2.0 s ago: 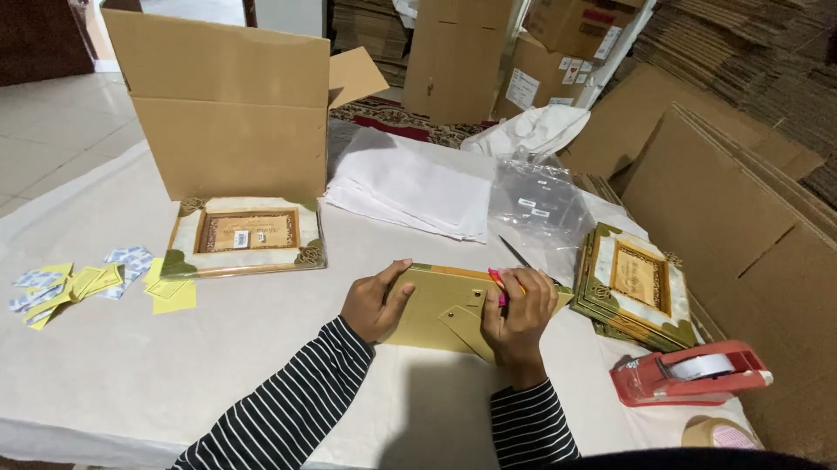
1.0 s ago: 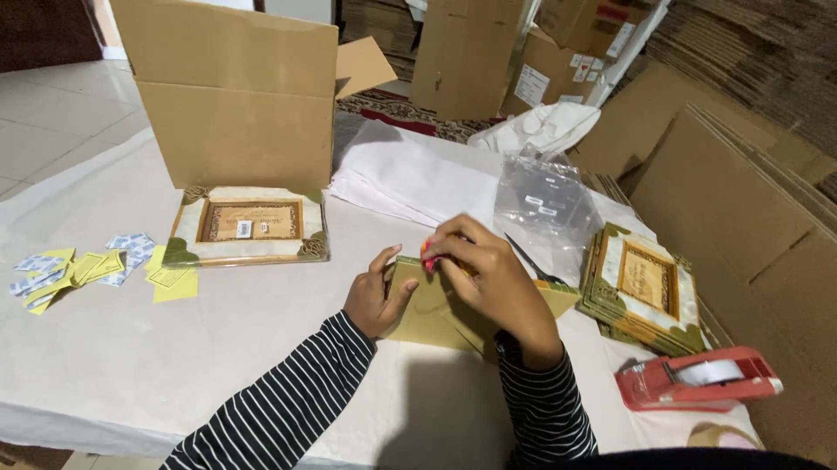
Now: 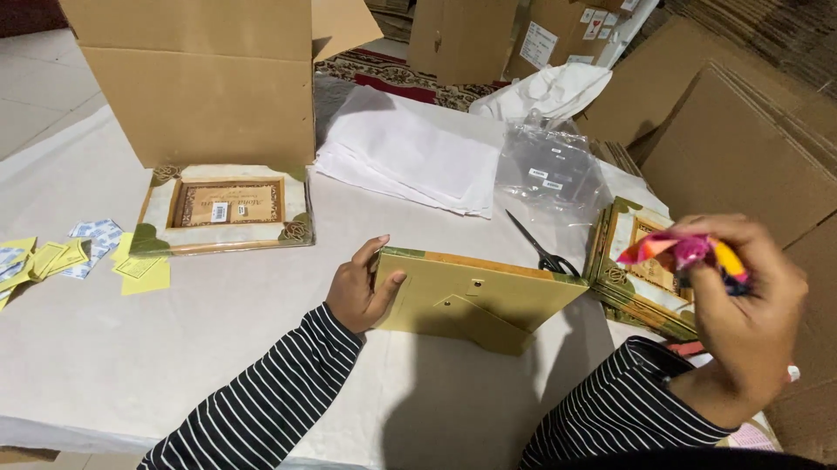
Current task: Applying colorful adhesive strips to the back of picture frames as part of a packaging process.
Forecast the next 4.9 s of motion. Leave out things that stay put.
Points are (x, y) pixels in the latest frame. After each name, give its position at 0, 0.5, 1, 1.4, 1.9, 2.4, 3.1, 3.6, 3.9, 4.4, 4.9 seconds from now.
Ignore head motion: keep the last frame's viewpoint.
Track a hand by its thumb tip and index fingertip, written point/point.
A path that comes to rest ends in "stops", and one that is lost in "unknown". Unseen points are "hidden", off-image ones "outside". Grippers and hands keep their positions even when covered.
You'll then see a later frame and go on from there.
gold-backed picture frame: (471, 299) (469, 300) (466, 297) (468, 297) (472, 300) (461, 312) (448, 321) (449, 323) (443, 320) (445, 317) (460, 306)
small multicolored cloth: (685, 257) (694, 281) (733, 282) (836, 324) outside (383, 235) (392, 266) (392, 266) (390, 267) (404, 271) (485, 277)
right hand: (695, 254)/(681, 231) (701, 261)/(731, 266) (736, 256)/(738, 285) outside outside (418, 259)/(385, 238) (420, 283)/(383, 268) (421, 287)/(389, 266) (421, 288)/(393, 267) (433, 284)/(402, 268) (512, 291)/(480, 275)

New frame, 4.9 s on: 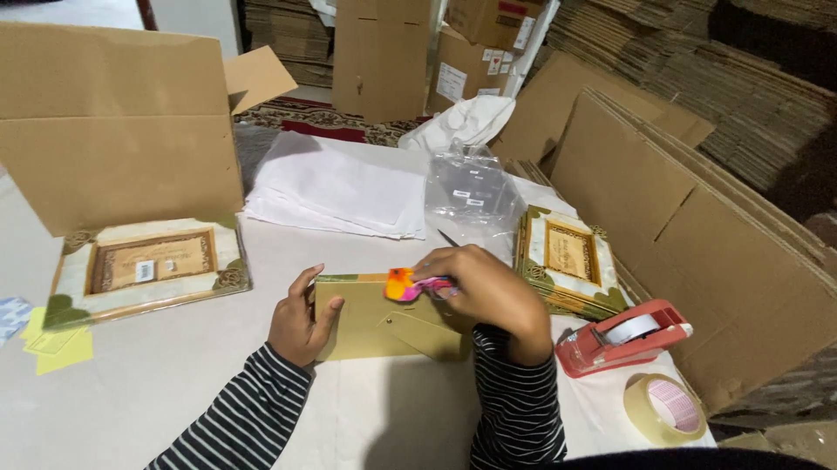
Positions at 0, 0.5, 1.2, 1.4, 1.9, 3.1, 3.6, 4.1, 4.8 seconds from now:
gold-backed picture frame: (403, 319) (403, 318) (408, 316) (407, 315) (399, 324) (398, 320) (378, 335) (385, 338) (393, 330)
small multicolored cloth: (416, 285) (476, 239) (572, 237) (612, 236) (377, 278) (374, 272) (319, 289) (330, 294) (389, 284)
right hand: (441, 292)/(412, 283) (496, 252)/(473, 233) (568, 253)/(568, 234) (604, 224)/(624, 226) (390, 291)/(351, 277) (384, 274)/(363, 259) (327, 290)/(304, 281) (335, 296)/(323, 289) (414, 286)/(378, 268)

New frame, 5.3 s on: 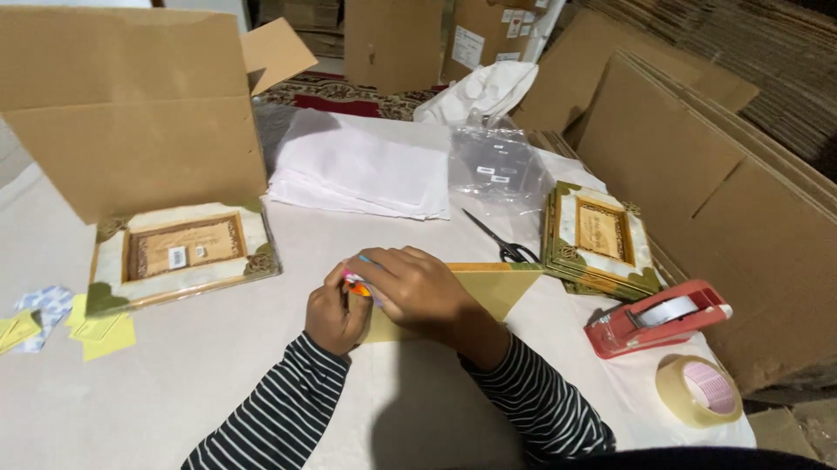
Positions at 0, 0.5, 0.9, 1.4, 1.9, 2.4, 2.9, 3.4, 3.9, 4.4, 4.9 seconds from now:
gold-backed picture frame: (416, 334) (430, 304) (440, 300) (440, 298) (441, 300) (439, 300) (433, 307) (427, 317) (431, 303) (441, 297) (440, 296)
small multicolored cloth: (358, 282) (455, 274) (521, 259) (551, 259) (531, 261) (504, 263) (394, 265) (366, 275) (423, 270) (523, 250) (519, 256)
right hand: (366, 280)/(351, 266) (463, 278)/(446, 272) (529, 264)/(509, 254) (558, 264)/(536, 253) (539, 268)/(520, 258) (513, 267)/(496, 261) (403, 264)/(378, 253) (380, 274)/(355, 265) (432, 268)/(411, 262) (530, 254)/(512, 245) (526, 262)/(512, 255)

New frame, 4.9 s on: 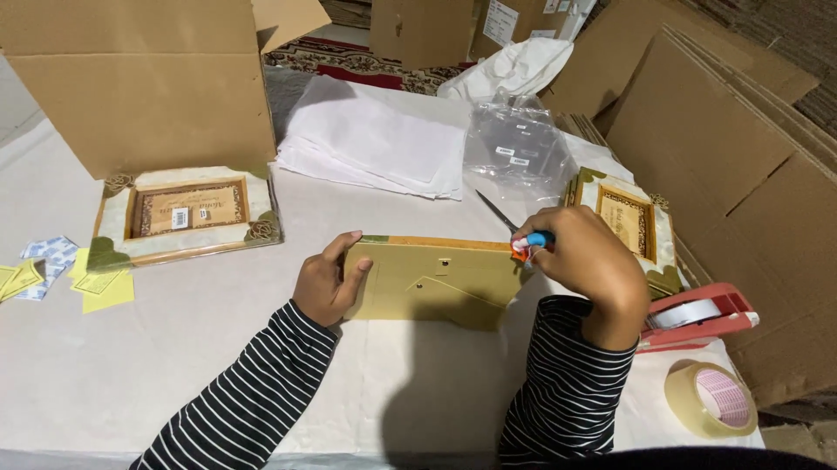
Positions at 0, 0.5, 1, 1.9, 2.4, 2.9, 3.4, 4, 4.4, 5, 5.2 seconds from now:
gold-backed picture frame: (439, 281) (435, 287) (426, 296) (436, 282) (439, 283) (436, 281) (434, 276) (438, 283) (432, 312) (436, 286) (438, 286)
small multicolored cloth: (527, 245) (400, 247) (367, 255) (526, 256) (546, 254) (536, 243) (503, 239) (425, 229) (384, 278) (474, 254) (438, 235)
left hand: (363, 264)/(355, 237) (364, 263)/(348, 230) (360, 265)/(350, 228) (362, 266)/(364, 241) (361, 266)/(363, 239) (362, 264)/(362, 234) (363, 263)/(360, 233) (365, 269)/(346, 234) (372, 281)/(355, 245) stops
right hand: (534, 252)/(520, 244) (403, 250)/(379, 239) (379, 258)/(351, 249) (527, 263)/(504, 251) (548, 261)/(528, 253) (538, 253)/(525, 244) (515, 255)/(508, 249) (437, 234)/(417, 218) (390, 272)/(374, 266) (483, 255)/(465, 247) (446, 241)/(427, 229)

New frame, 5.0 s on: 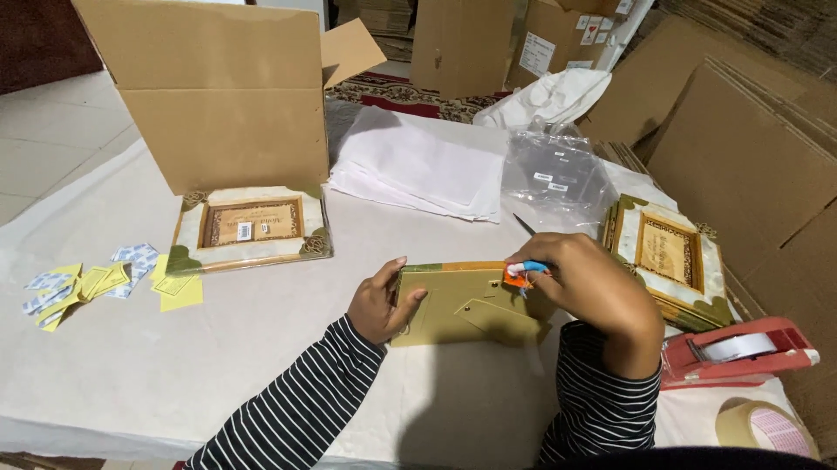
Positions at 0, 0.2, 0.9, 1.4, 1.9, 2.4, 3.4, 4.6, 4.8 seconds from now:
gold-backed picture frame: (481, 303) (483, 303) (471, 320) (481, 308) (490, 305) (487, 302) (472, 324) (488, 302) (487, 302)
small multicolored cloth: (522, 273) (488, 253) (436, 281) (498, 280) (609, 267) (589, 265) (426, 281) (593, 262) (589, 261)
left hand: (419, 294)/(403, 260) (419, 292)/(402, 260) (417, 296)/(410, 264) (418, 297)/(414, 275) (417, 295)/(409, 273) (411, 291)/(407, 268) (415, 295)/(406, 258) (414, 291)/(411, 269) (414, 289)/(411, 266)
right hand: (530, 274)/(512, 266) (496, 259)/(479, 247) (444, 281)/(423, 275) (502, 284)/(485, 278) (619, 270)/(591, 263) (594, 273)/(579, 265) (429, 285)/(412, 277) (593, 268)/(580, 259) (591, 266)/(576, 257)

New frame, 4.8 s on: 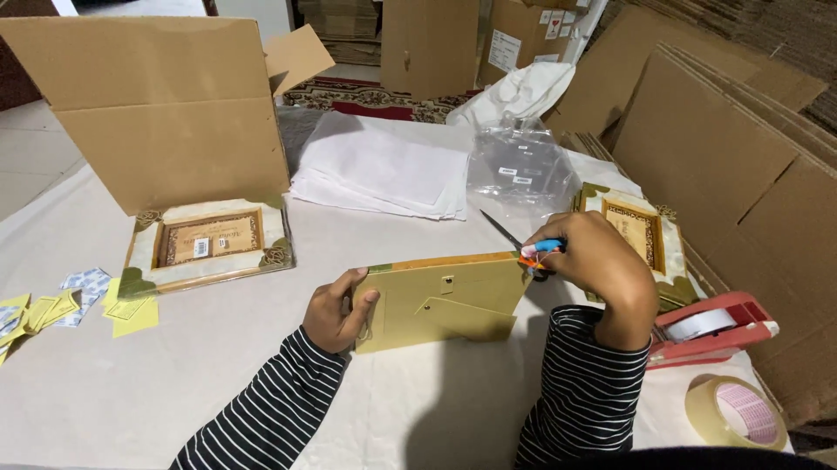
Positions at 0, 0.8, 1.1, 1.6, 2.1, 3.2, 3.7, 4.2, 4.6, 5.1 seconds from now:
gold-backed picture frame: (442, 302) (428, 314) (425, 327) (427, 323) (439, 309) (434, 308) (422, 323) (438, 313) (424, 329) (435, 312)
small multicolored cloth: (538, 253) (389, 277) (368, 294) (384, 285) (457, 276) (537, 257) (400, 301) (404, 269) (369, 294) (413, 282)
right hand: (539, 258)/(526, 250) (394, 281)/(375, 272) (372, 302)/(347, 290) (389, 292)/(370, 281) (458, 282)/(441, 278) (531, 264)/(521, 258) (399, 308)/(391, 296) (410, 278)/(398, 266) (376, 299)/(359, 294) (417, 285)/(397, 278)

